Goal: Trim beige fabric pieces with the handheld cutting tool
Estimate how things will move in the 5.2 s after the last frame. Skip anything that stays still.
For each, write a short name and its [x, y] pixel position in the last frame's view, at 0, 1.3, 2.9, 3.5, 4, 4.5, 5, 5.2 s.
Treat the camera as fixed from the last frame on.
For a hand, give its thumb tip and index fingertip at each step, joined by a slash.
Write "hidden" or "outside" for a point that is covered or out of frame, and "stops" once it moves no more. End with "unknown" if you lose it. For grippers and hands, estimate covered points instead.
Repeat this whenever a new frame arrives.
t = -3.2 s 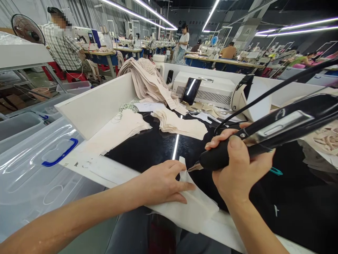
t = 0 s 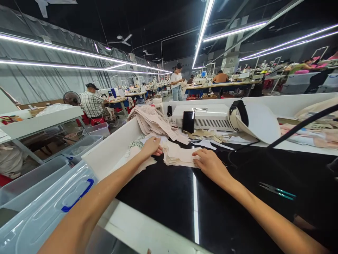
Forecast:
beige fabric piece: hidden [158, 200] [163, 229] [182, 222] [184, 222] [181, 223] [197, 222] [210, 229]
left hand: [164, 139]/[161, 139] [165, 177]/[157, 180] [183, 192]/[177, 195] [194, 189]/[186, 191] [195, 189]/[187, 190] [193, 190]/[186, 192] [201, 193]/[199, 197] [207, 200]/[206, 203]
right hand: [195, 159]/[191, 158] [175, 176]/[174, 175] unknown

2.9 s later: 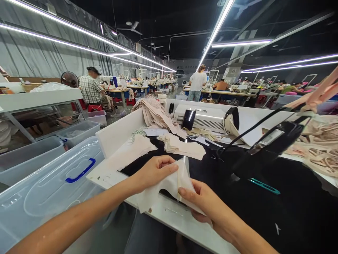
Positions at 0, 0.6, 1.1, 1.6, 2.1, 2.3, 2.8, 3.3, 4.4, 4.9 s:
black handheld cutting tool: [267, 150] [267, 150] [267, 150] [267, 150] [267, 150] [267, 150] [294, 152] [253, 142] stops
beige fabric piece: [172, 183] [179, 186] [180, 186] [178, 187] [188, 193] [196, 200] [204, 209] [203, 213] [174, 189] [173, 189]
left hand: [184, 167]/[176, 172] [191, 169]/[182, 172] [192, 169]/[183, 171] [190, 169]/[182, 173] [194, 176]/[191, 179] [198, 182]/[196, 184] [206, 200]/[204, 204] [207, 200]/[208, 206] [210, 198]/[210, 201] [209, 200]/[209, 200]

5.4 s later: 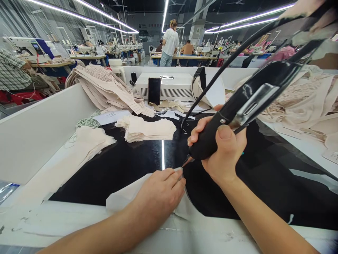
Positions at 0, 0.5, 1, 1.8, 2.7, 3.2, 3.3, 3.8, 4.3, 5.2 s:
black handheld cutting tool: [244, 109] [231, 114] [228, 115] hidden hidden hidden hidden hidden hidden hidden
beige fabric piece: [142, 186] [141, 186] [142, 186] [170, 182] [144, 172] [145, 172] [145, 172] [143, 172] [144, 171] [147, 173]
left hand: [180, 184]/[182, 183] [180, 185]/[182, 182] [179, 185]/[182, 183] [169, 169]/[169, 168] [189, 196]/[189, 193] [190, 196]/[191, 191] [190, 196]/[191, 191] [189, 196]/[190, 191] [175, 191]/[179, 191] [177, 204]/[184, 197]
right hand: [214, 124]/[218, 120] [205, 127]/[211, 123] [203, 127]/[209, 122] [212, 131]/[226, 117] [237, 152]/[247, 135] [233, 149]/[243, 136] [232, 150]/[243, 135] [237, 157]/[248, 145] [242, 157]/[252, 143] [240, 158]/[255, 147]

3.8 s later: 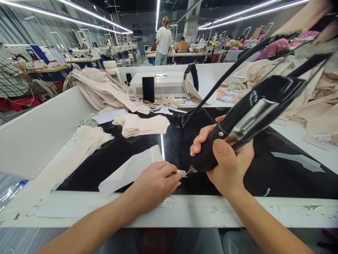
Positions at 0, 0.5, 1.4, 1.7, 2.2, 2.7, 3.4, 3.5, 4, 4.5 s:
black handheld cutting tool: [246, 123] [249, 122] [251, 126] [247, 126] [228, 122] [234, 122] [234, 130] [234, 131] [250, 130] [243, 123]
beige fabric piece: [140, 164] [140, 163] [144, 164] [144, 164] [145, 164] [145, 164] [144, 164] [144, 163] [144, 163] [160, 165]
left hand: [181, 181]/[183, 178] [169, 178]/[173, 178] [171, 188]/[177, 183] [171, 190]/[177, 184] [173, 189]/[179, 183] [171, 190]/[178, 184] [170, 190]/[178, 184] [170, 190]/[178, 184] [170, 190]/[179, 183] [155, 178]/[162, 175]
right hand: [208, 137]/[220, 128] [211, 137]/[224, 127] [211, 138]/[226, 130] [209, 135]/[223, 123] [197, 133]/[208, 126] [200, 133]/[213, 128] [199, 142]/[212, 133] [195, 143]/[209, 135] [211, 141]/[223, 126] [210, 131]/[222, 127]

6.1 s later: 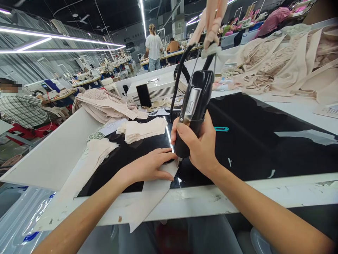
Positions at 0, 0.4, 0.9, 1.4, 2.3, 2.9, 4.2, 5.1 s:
black handheld cutting tool: [193, 113] [190, 117] [190, 122] [191, 122] [193, 123] [207, 127] [178, 110] [185, 109]
beige fabric piece: [156, 189] [156, 191] [155, 191] [155, 192] [163, 181] [165, 182] stops
left hand: [174, 181]/[180, 161] [174, 182]/[179, 164] [174, 186]/[183, 164] [174, 185]/[181, 162] [161, 163]/[169, 161] [166, 167]/[172, 164] stops
right hand: [173, 123]/[184, 120] [170, 128]/[182, 124] [169, 134]/[180, 126] unknown

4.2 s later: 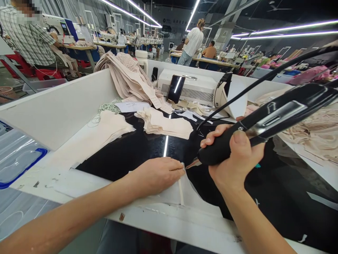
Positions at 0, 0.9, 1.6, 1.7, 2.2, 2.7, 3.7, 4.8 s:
black handheld cutting tool: [259, 127] [285, 134] [287, 142] [283, 141] [297, 150] outside outside [297, 146]
beige fabric piece: [174, 192] [173, 190] [179, 196] [179, 196] [179, 196] [182, 198] [168, 173] [172, 190]
left hand: [179, 175]/[184, 174] [178, 176]/[183, 173] [181, 187]/[182, 186] [181, 187]/[182, 186] [177, 185]/[182, 186] [188, 192]/[187, 188] [186, 199]/[190, 199] [179, 172]/[179, 169]
right hand: [229, 127]/[240, 125] [245, 134]/[254, 137] [247, 142]/[250, 142] [244, 142]/[247, 143] [251, 150]/[256, 146] [300, 170]/[308, 161] [277, 172]/[279, 162] [252, 147]/[259, 145]

